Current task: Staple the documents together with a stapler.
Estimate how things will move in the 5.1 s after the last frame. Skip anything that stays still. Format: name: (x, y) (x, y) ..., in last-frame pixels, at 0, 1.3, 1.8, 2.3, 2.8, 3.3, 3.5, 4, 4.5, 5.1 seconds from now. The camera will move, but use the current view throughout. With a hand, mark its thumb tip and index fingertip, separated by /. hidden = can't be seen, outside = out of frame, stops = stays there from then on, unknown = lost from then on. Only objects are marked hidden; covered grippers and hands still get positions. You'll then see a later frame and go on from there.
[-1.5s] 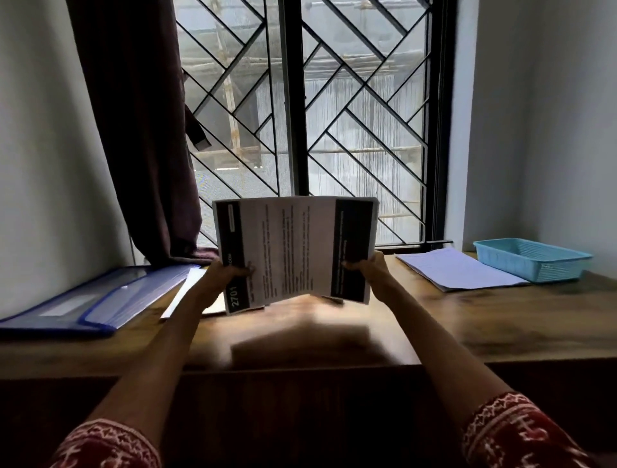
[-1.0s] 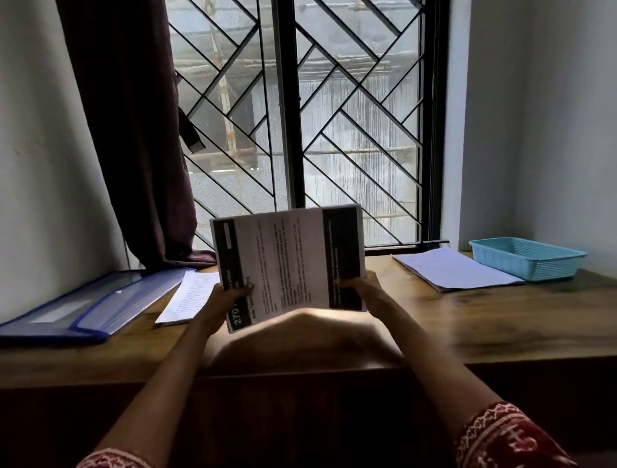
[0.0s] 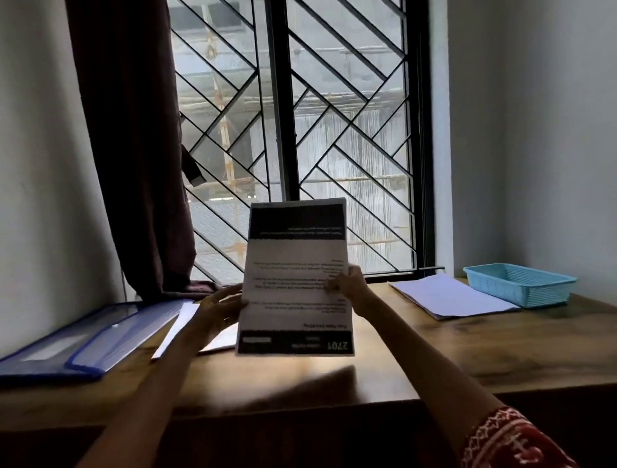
document with dark bands marked 2701: (295, 278) (281, 277) (290, 253) (274, 265) (261, 263) (269, 254) (271, 257) (277, 258) (276, 259) (274, 290)
small metal stapler: (322, 326) (322, 326) (322, 326) (322, 326) (301, 314) (300, 307) stops
left hand: (244, 303)/(248, 286) (260, 299)/(259, 288) (266, 301)/(266, 294) (264, 296)/(260, 299) (262, 291)/(263, 290) (269, 284)/(268, 283) (271, 284)/(270, 281) (274, 284)/(269, 281) (274, 285)/(272, 284) (274, 292)/(284, 303)
right hand: (331, 288)/(327, 277) (306, 310)/(305, 303) (296, 292)/(300, 287) (310, 288)/(318, 304) (303, 319)/(301, 317) (298, 313)/(293, 312) stops

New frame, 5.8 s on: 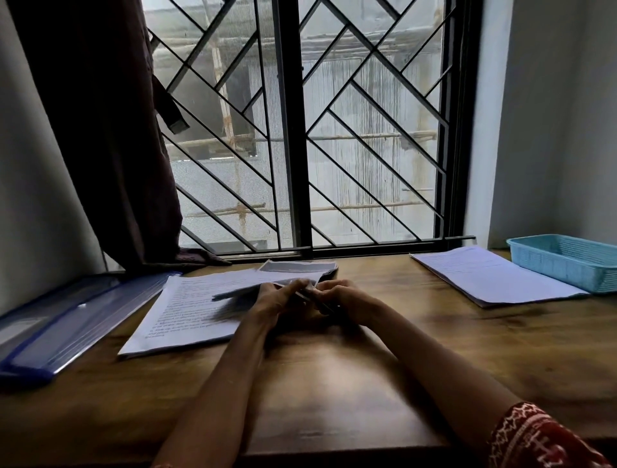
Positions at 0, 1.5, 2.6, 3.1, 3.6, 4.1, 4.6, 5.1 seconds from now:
document with dark bands marked 2701: (280, 276) (311, 281) (298, 283) (284, 262) (218, 305) (219, 306) (196, 305) (196, 305)
small metal stapler: (314, 296) (384, 295) stops
left hand: (309, 281)/(307, 286) (295, 281)/(303, 284) (255, 265)/(247, 257) (224, 288)/(213, 268) (147, 319)/(136, 313) (155, 316)/(147, 310) (294, 286)/(286, 282) (470, 286)/(460, 283)
right hand: (310, 295)/(309, 295) (343, 280)/(341, 260) (344, 284)/(344, 271) (316, 278)/(322, 258) (244, 303)/(247, 298) (241, 301)/(248, 297) (385, 276)/(373, 262) (496, 272)/(497, 279)

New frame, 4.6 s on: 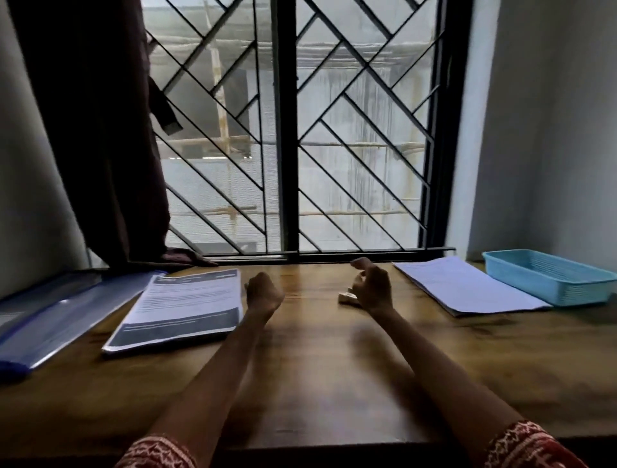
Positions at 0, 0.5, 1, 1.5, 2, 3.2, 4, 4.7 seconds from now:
white document with half a page of text: (465, 287) (465, 287) (461, 279) (429, 276) (361, 261) (314, 258) (291, 243) (328, 264)
left hand: (275, 290)/(267, 285) (441, 295)/(431, 293) (448, 290)/(448, 293) (393, 289)/(394, 287) (332, 261)/(329, 256) (284, 218)/(284, 217) (235, 225)/(243, 236) (261, 303)/(265, 272)
right hand: (362, 283)/(352, 269) (467, 283)/(468, 290) (464, 282)/(465, 289) (469, 276)/(495, 274) (405, 263)/(409, 258) (360, 228)/(364, 224) (361, 252)/(408, 248) (382, 260)/(392, 252)

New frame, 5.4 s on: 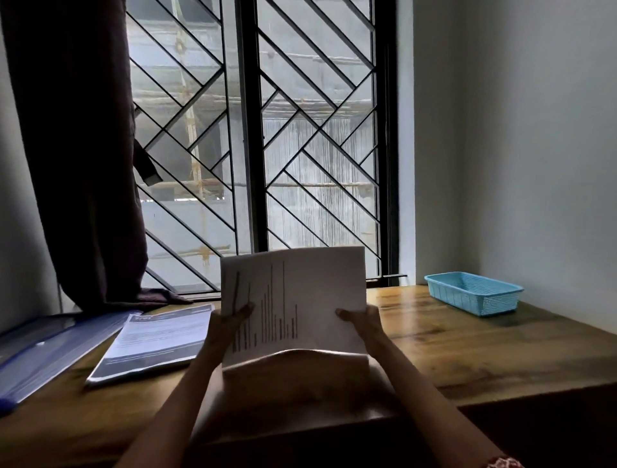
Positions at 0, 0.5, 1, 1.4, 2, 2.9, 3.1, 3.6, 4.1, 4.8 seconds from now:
white document with half a page of text: (294, 303) (299, 294) (276, 264) (300, 265) (274, 273) (272, 277) (271, 277) (262, 284) (267, 308) (283, 327)
small metal stapler: (326, 323) (326, 323) (326, 323) (326, 323) (326, 323) (326, 323) (326, 323) (326, 323) (332, 317) (373, 321)
left hand: (251, 308)/(248, 305) (258, 307)/(256, 308) (244, 293)/(246, 307) (273, 290)/(276, 291) (244, 270)/(243, 274) (252, 322)/(243, 323) (239, 305)/(232, 306) (259, 307)/(260, 312) (247, 322)/(246, 325) (258, 342)/(251, 344)
right hand: (334, 313)/(341, 308) (336, 311)/(342, 304) (330, 291)/(343, 292) (317, 286)/(323, 277) (305, 289)/(304, 276) (299, 313)/(296, 310) (289, 308)/(289, 305) (264, 316)/(270, 314) (340, 320)/(338, 313) (311, 322)/(313, 312)

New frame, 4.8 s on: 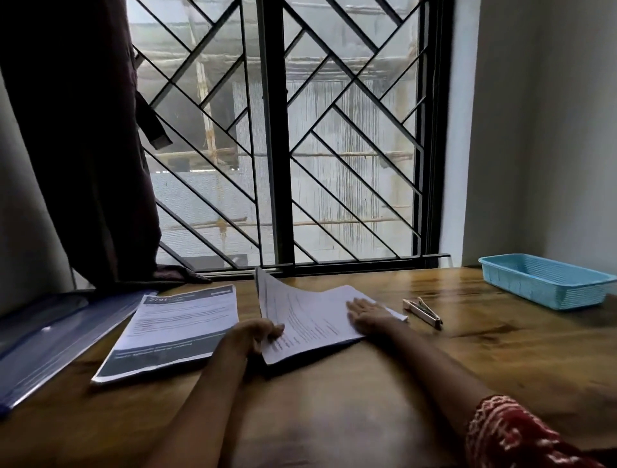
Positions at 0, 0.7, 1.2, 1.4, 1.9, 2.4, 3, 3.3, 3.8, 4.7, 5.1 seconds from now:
white document with half a page of text: (316, 317) (308, 316) (310, 317) (306, 315) (258, 264) (256, 248) (261, 251) (264, 271) (278, 292) (279, 296) (284, 298)
small metal stapler: (423, 313) (423, 313) (423, 313) (432, 318) (331, 297) (301, 329) (303, 326) (308, 323) (317, 319) (314, 318) (433, 320)
left hand: (290, 336)/(281, 337) (276, 326)/(270, 337) (278, 326)/(272, 334) (276, 323)/(269, 334) (249, 288)/(253, 295) (252, 278)/(251, 282) (260, 280)/(259, 283) (267, 285)/(274, 291) (306, 306)/(300, 307) (284, 311)/(281, 308) (282, 314)/(281, 312)
right hand: (349, 312)/(349, 299) (353, 300)/(361, 295) (354, 310)/(362, 286) (400, 304)/(407, 283) (321, 293)/(329, 294) (289, 314)/(279, 311) (290, 312)/(282, 310) (295, 314)/(290, 307) (297, 312)/(306, 311) (303, 317)/(315, 305) (401, 301)/(405, 293)

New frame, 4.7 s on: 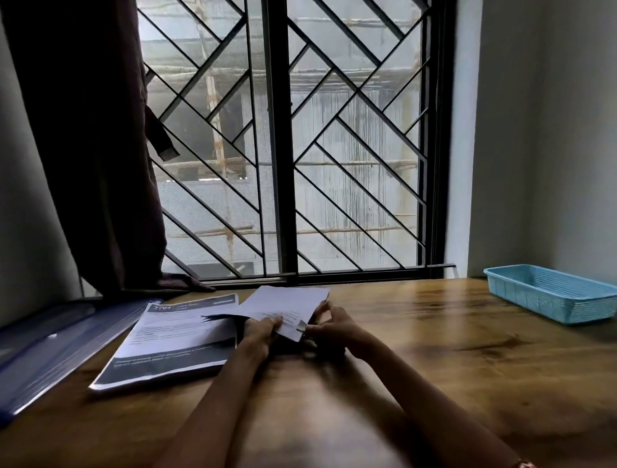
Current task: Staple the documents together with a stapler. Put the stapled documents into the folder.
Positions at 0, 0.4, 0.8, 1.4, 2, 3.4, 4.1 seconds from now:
white document with half a page of text: (280, 306) (284, 308) (301, 312) (317, 315) (277, 321) (243, 265) (258, 256)
small metal stapler: (313, 329) (434, 332) (455, 323) stops
left hand: (284, 321)/(281, 318) (282, 324)/(281, 322) (282, 323)/(282, 330) (287, 321)/(286, 314) (227, 317)/(221, 301) (197, 262)/(192, 250) (200, 250)/(197, 241)
right hand: (303, 327)/(315, 315) (402, 312)/(407, 304) (356, 327)/(347, 299) (287, 330)/(290, 328) (318, 317)/(323, 299) (281, 250)/(291, 243) (304, 247)/(308, 233)

